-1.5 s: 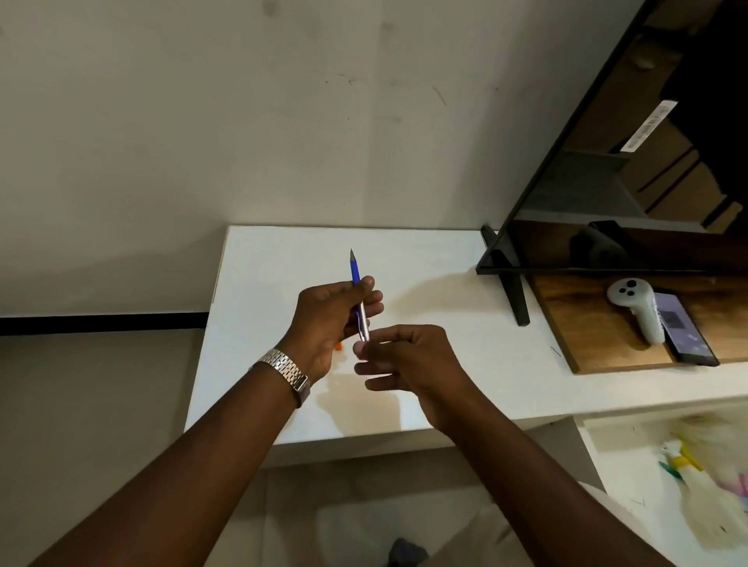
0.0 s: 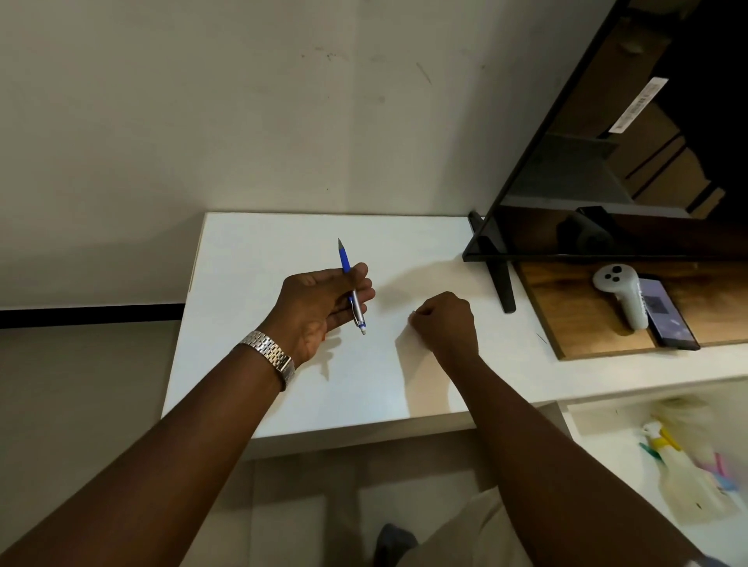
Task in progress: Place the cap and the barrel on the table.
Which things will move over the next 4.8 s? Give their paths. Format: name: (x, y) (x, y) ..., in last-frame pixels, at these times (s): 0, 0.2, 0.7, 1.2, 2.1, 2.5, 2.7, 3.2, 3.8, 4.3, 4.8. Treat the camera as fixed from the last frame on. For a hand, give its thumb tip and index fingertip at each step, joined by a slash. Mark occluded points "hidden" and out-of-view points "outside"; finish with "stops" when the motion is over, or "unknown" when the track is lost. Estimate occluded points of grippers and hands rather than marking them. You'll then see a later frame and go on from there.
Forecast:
blue and silver pen (mechanical pencil): (352, 286) (352, 286) (345, 285) (344, 284) (327, 281) (332, 285) (331, 286) (331, 287) (333, 288) (339, 291) (359, 314)
left hand: (363, 271)/(365, 277) (365, 271)/(365, 276) (361, 267)/(361, 272) (360, 269)/(359, 275) (343, 270)/(344, 273) (345, 275)/(347, 276) (345, 275)/(346, 276) (346, 275)/(348, 277) (349, 274)/(348, 277) (357, 283)/(356, 284) (348, 297)/(344, 297)
right hand: (421, 321)/(419, 330) (418, 322)/(423, 335) (359, 326)/(356, 335) (354, 339)/(348, 340) (435, 343)/(432, 348) (424, 340)/(426, 339) (380, 348)/(389, 343) (400, 349)/(408, 353) (400, 335)/(401, 346) (353, 323)/(347, 332) (365, 328)/(364, 334)

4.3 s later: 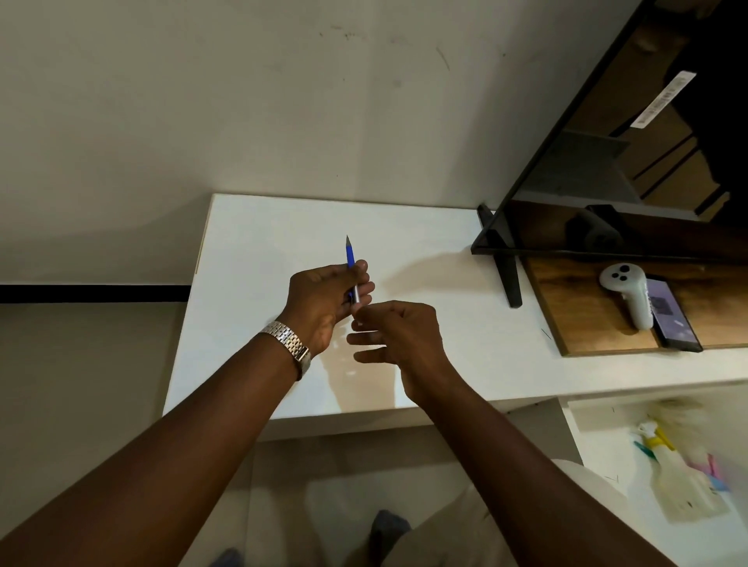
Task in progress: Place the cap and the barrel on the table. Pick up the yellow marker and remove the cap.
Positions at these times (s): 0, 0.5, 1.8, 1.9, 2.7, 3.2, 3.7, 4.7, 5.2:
blue and silver pen (mechanical pencil): (353, 276) (369, 301) (370, 290) stops
yellow marker-like lead tube: hidden hidden (324, 304) (321, 295) (303, 275) (300, 272) (311, 270) (298, 296) (310, 305)
thin pencil lead: hidden hidden hidden hidden hidden hidden hidden (363, 307) (394, 292)
left hand: (367, 270)/(365, 271) (356, 284)/(352, 284) (318, 285)/(316, 289) (319, 285)/(314, 298) (308, 267)/(307, 269) (304, 264)/(302, 265) (317, 264)/(316, 263) (307, 290)/(291, 289) (323, 282)/(302, 286)
right hand: (361, 310)/(356, 319) (372, 316)/(370, 321) (322, 318)/(340, 326) (320, 312)/(339, 329) (312, 317)/(312, 321) (324, 331)/(329, 346) (328, 298)/(310, 291) (374, 335)/(367, 330) (404, 318)/(399, 313)

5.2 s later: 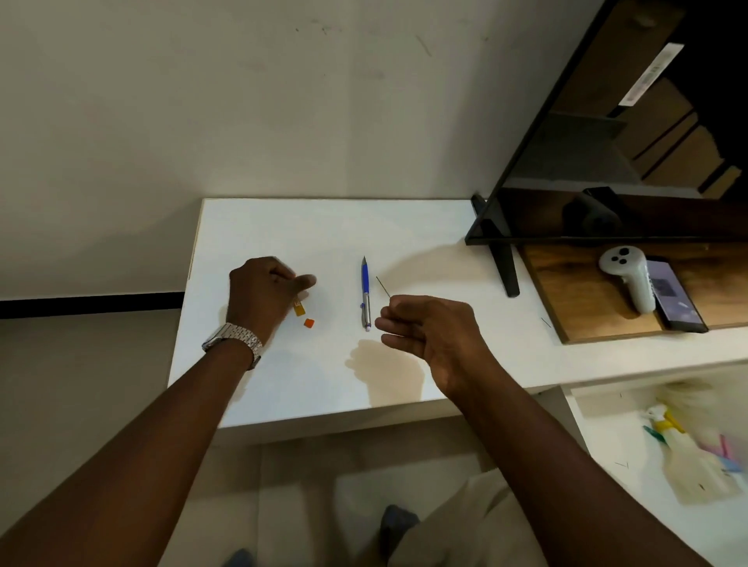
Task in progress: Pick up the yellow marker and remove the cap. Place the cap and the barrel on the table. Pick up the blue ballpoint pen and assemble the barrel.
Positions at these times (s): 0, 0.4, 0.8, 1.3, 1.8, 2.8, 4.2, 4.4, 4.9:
blue and silver pen (mechanical pencil): (366, 295) (371, 289) (355, 254) (361, 238) (364, 240) (352, 249) (347, 251) stops
yellow marker-like lead tube: (298, 306) (291, 293) stops
thin pencil lead: (385, 289) (404, 302) (399, 289) (390, 282) (391, 280) hidden hidden hidden hidden
left hand: (314, 282)/(293, 287) (385, 303)/(360, 299) (366, 269)/(368, 276) (371, 249)/(373, 255) (378, 251)/(376, 258) (367, 254)/(366, 258) stops
right hand: (396, 315)/(390, 310) (426, 316)/(415, 321) (422, 310)/(406, 309) (406, 296)/(397, 300) (403, 291)/(394, 297) (402, 330)/(415, 327) (390, 279)/(378, 272) (383, 276)/(383, 272) (386, 274)/(394, 262)

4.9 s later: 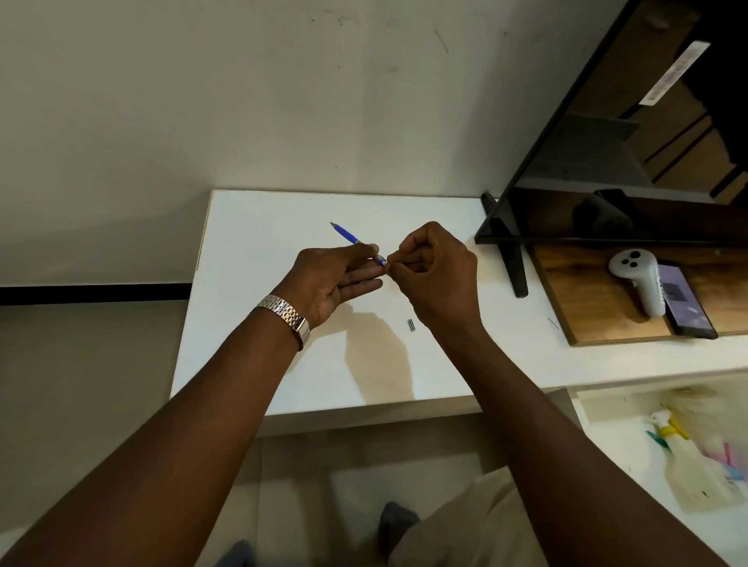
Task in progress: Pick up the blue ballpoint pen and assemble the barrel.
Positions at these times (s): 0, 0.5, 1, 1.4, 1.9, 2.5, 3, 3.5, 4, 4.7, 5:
blue and silver pen (mechanical pencil): (359, 244) (361, 245) (358, 244) (356, 242) (358, 243) (359, 241) (373, 253) (394, 293) (389, 305) stops
small silver pen cap: (410, 325) (410, 325) (402, 306) (395, 290) (386, 267) (384, 266) (387, 286) (402, 331) (394, 342) stops
left hand: (374, 253)/(375, 257) (375, 256)/(374, 261) (374, 253)/(371, 258) (371, 251)/(370, 257) (372, 251)/(372, 255) (374, 252)/(374, 256) (381, 266)/(383, 269) (399, 308)/(396, 311) (393, 321)/(388, 324) (389, 308)/(381, 313) (316, 267)/(296, 268)
right hand: (397, 269)/(405, 258) (386, 275)/(400, 265) (407, 333)/(417, 322) (401, 317)/(409, 314) (394, 272)/(388, 268) (392, 270)/(385, 267) (414, 268)/(402, 269) (407, 295)/(402, 292) (404, 313)/(398, 313) (403, 307)/(397, 299) (353, 311)/(346, 303)

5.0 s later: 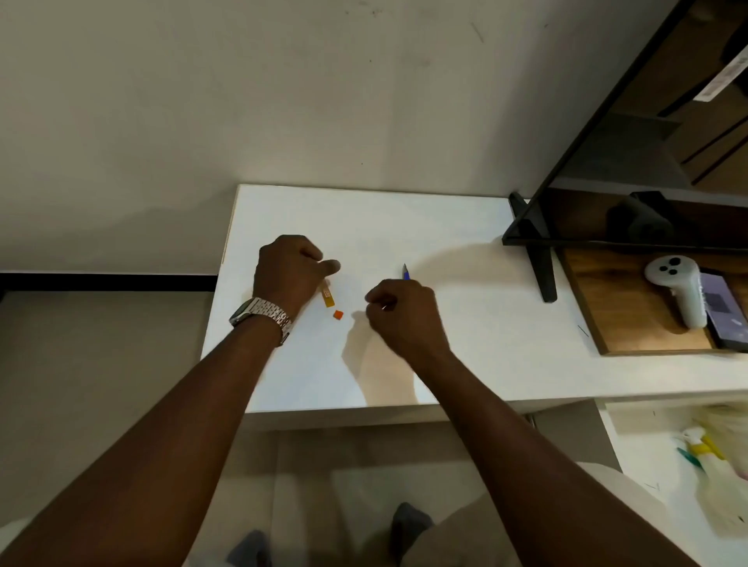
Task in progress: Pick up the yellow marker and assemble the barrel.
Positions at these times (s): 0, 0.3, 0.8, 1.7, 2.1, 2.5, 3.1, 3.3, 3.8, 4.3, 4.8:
blue and silver pen (mechanical pencil): (406, 275) (406, 275) (406, 275) (406, 275) (406, 275) (406, 275) (406, 275) (406, 275) (406, 275) (406, 275) (406, 291)
yellow marker-like lead tube: (326, 292) (324, 287) (319, 286) (323, 258) (324, 251) (329, 250) (337, 285) (337, 294) stops
small orange cap: (338, 314) (339, 315) (335, 315) (335, 276) (334, 269) (338, 270) hidden hidden hidden hidden (339, 315)
left hand: (340, 264)/(320, 264) (342, 281)/(305, 281) (325, 285)/(317, 292) (334, 254)/(326, 259) (336, 246)/(329, 250) (340, 248)/(333, 252) (336, 287)/(337, 287) (330, 300)/(334, 299) (331, 298)/(335, 299) (331, 298)/(334, 300) (343, 278)/(337, 286)
right hand: (376, 310)/(369, 301) (335, 316)/(344, 306) (341, 314)/(348, 322) (341, 281)/(341, 283) (341, 276)/(338, 273) (347, 280)/(347, 274) (343, 304)/(340, 306) (347, 312)/(344, 317) (346, 306)/(346, 312) (349, 312)/(345, 315) (386, 291)/(381, 287)

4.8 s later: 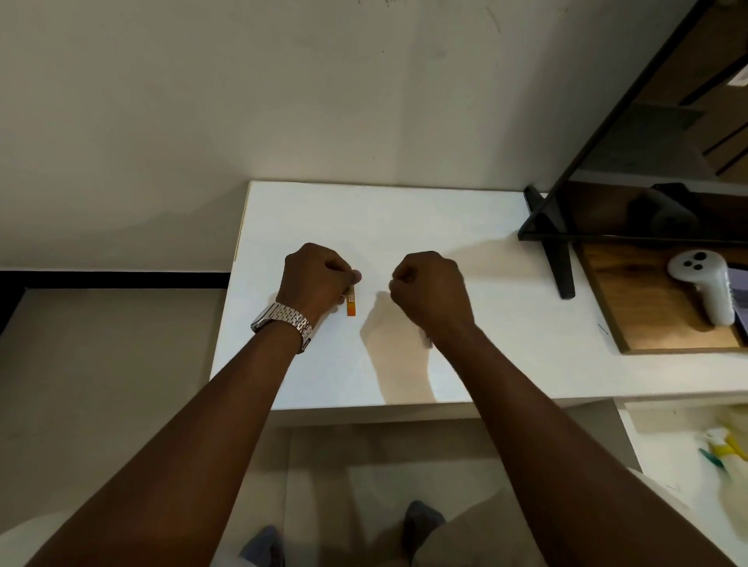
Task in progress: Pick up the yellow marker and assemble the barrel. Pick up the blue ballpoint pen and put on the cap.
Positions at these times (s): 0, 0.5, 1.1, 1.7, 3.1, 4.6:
blue and silver pen (mechanical pencil): (424, 302) (424, 304) (419, 267) (445, 234) (445, 238) (418, 264)
small silver pen cap: (429, 344) (435, 343) (446, 273) (462, 172) (458, 176) (420, 316)
left hand: (356, 275)/(350, 283) (382, 283)/(378, 275) (418, 265)/(420, 258) (437, 265)/(444, 267) (446, 259)/(451, 263) (403, 246)/(407, 230)
right hand: (399, 289)/(394, 284) (422, 313)/(436, 305) (426, 272)/(435, 279) (452, 204)/(458, 168) (459, 207)/(452, 168) (422, 290)/(417, 287)

